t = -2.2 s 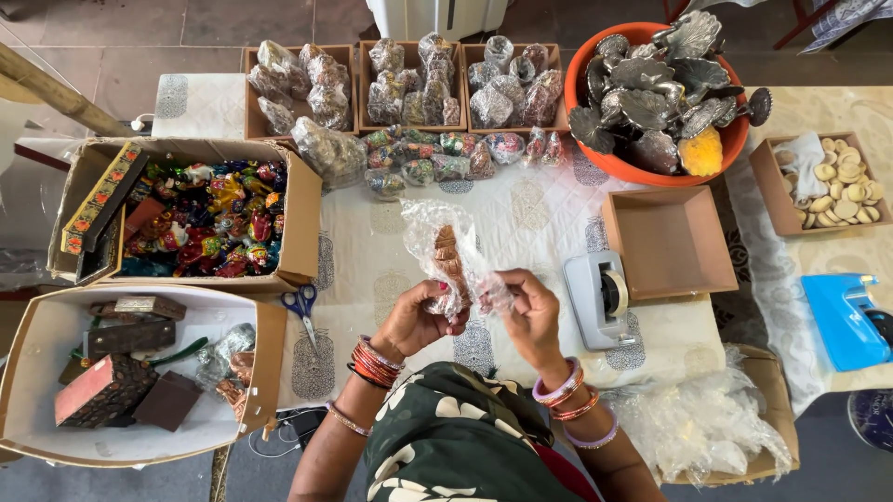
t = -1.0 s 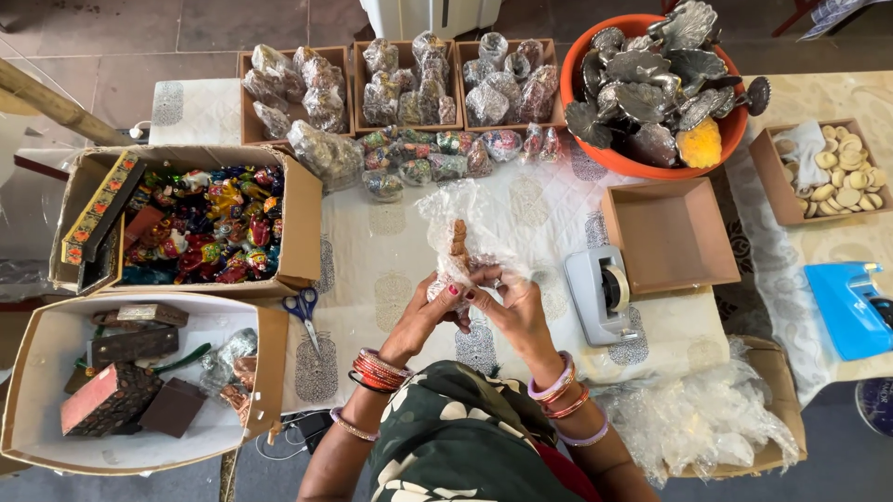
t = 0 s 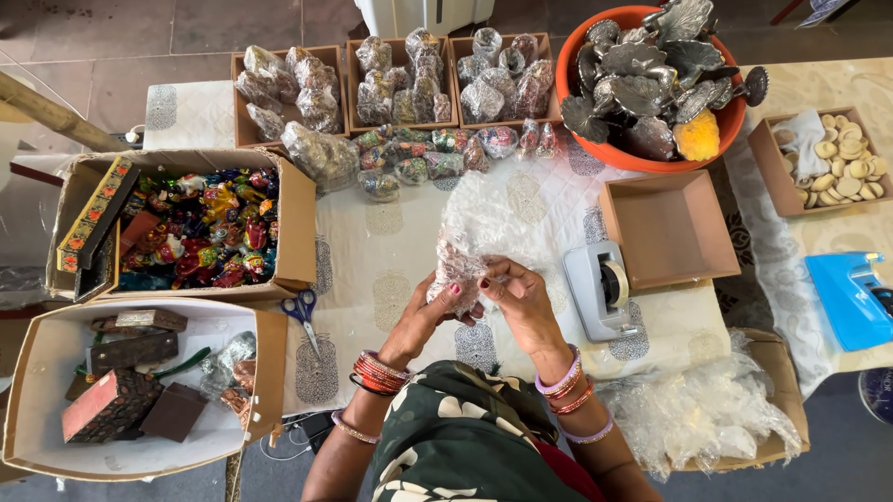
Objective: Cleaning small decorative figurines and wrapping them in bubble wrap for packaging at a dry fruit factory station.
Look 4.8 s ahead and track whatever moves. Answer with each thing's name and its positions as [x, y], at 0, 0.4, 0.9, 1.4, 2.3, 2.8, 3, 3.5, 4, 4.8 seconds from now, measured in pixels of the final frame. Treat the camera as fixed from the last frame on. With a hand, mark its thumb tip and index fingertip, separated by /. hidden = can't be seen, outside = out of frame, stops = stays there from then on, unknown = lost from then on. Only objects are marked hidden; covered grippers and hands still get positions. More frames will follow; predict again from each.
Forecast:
brown carved figurine: [458, 275] [456, 272] [457, 269] [457, 283] [458, 309] [443, 297] [444, 283] [449, 286] [464, 284] [472, 279]
clear bubble wrap sheet: [481, 234] [488, 235] [483, 236] [490, 238] [501, 302] [479, 291] [468, 283] [462, 288] [470, 287] [479, 280]
left hand: [455, 287]/[456, 273] [451, 287]/[472, 279] [461, 290]/[464, 267] [466, 295]/[466, 275] [473, 309]/[467, 310] [455, 291]/[455, 291] [451, 281]/[451, 288] [454, 278]/[456, 280] [458, 295]/[469, 265] [475, 294]/[477, 273]
right hand: [483, 287]/[486, 280] [481, 284]/[481, 277] [476, 294]/[477, 279] [484, 285]/[483, 283] [524, 267]/[501, 217] [511, 286]/[511, 275] [508, 309]/[494, 303] [499, 316]/[484, 308] [496, 307]/[467, 284] [509, 300]/[485, 293]

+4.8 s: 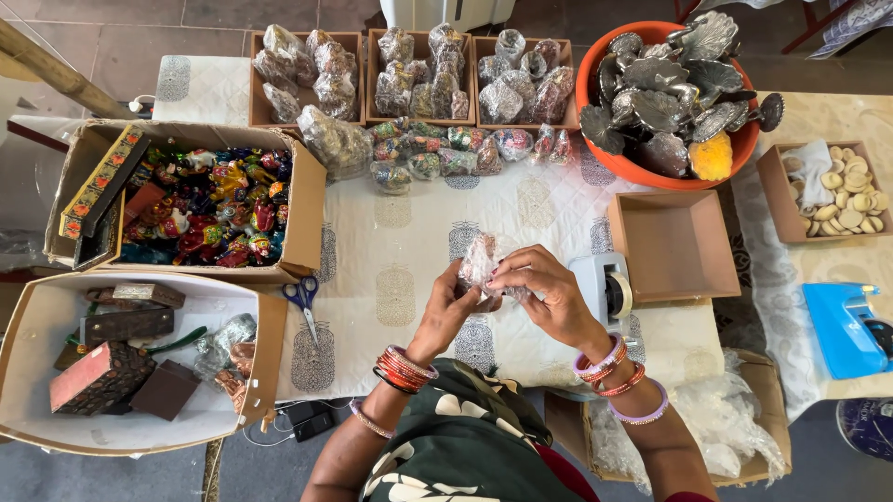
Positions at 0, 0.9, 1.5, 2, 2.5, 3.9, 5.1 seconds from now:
brown carved figurine: [479, 271] [483, 265] [483, 262] [480, 261] [484, 261] [465, 258] [471, 255]
clear bubble wrap sheet: [486, 272] [489, 265] [489, 262] [486, 261] [490, 261] [491, 264] [475, 256]
left hand: [479, 286]/[483, 265] [462, 280]/[486, 251] [472, 289]/[489, 254] [479, 297]/[488, 256] [487, 303]/[491, 261] [475, 278]/[471, 244] [473, 276]/[477, 236]
right hand: [516, 294]/[494, 285] [511, 295]/[490, 286] [507, 293]/[490, 285] [503, 294]/[485, 285] [507, 296]/[487, 284] [553, 281]/[540, 275] [477, 307]/[470, 300]

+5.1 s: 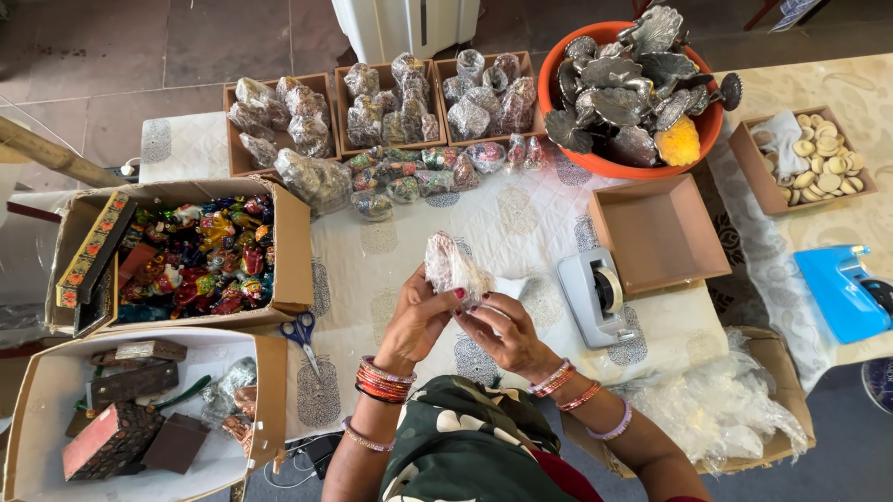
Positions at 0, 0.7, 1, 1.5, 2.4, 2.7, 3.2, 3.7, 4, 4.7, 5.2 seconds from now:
left hand: [456, 293]/[455, 254] [441, 279]/[450, 259] [443, 280]/[455, 267] [450, 278]/[453, 251] [450, 284]/[440, 264] [445, 285]/[440, 265] [448, 284]/[435, 264] [448, 288]/[447, 283] [436, 287]/[446, 289] [476, 310]/[443, 267] [462, 313]/[446, 281]
right hand: [466, 323]/[456, 316] [497, 311]/[512, 284] [485, 311]/[478, 288] [474, 292]/[480, 284] [470, 314]/[455, 299] [474, 311]/[464, 310] [460, 325]/[465, 309] [467, 305]/[443, 292] [460, 301]/[441, 287] [465, 280]/[464, 269] [466, 290]/[472, 271]

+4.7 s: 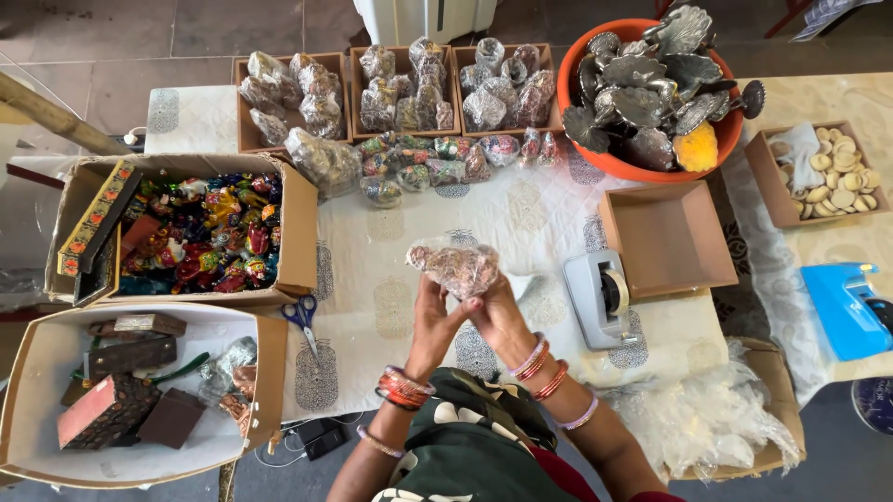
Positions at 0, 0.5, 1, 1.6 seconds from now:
brown carved figurine: [455, 268] [453, 278] [438, 282] [409, 292]
clear bubble wrap sheet: [455, 268] [453, 278] [438, 282] [409, 292]
left hand: [482, 307]/[451, 262] [467, 309]/[453, 276] [428, 305]/[417, 264] [399, 316]/[397, 266]
right hand: [471, 275]/[471, 265] [472, 286]/[480, 267] [453, 290]/[453, 262] [394, 315]/[407, 280]

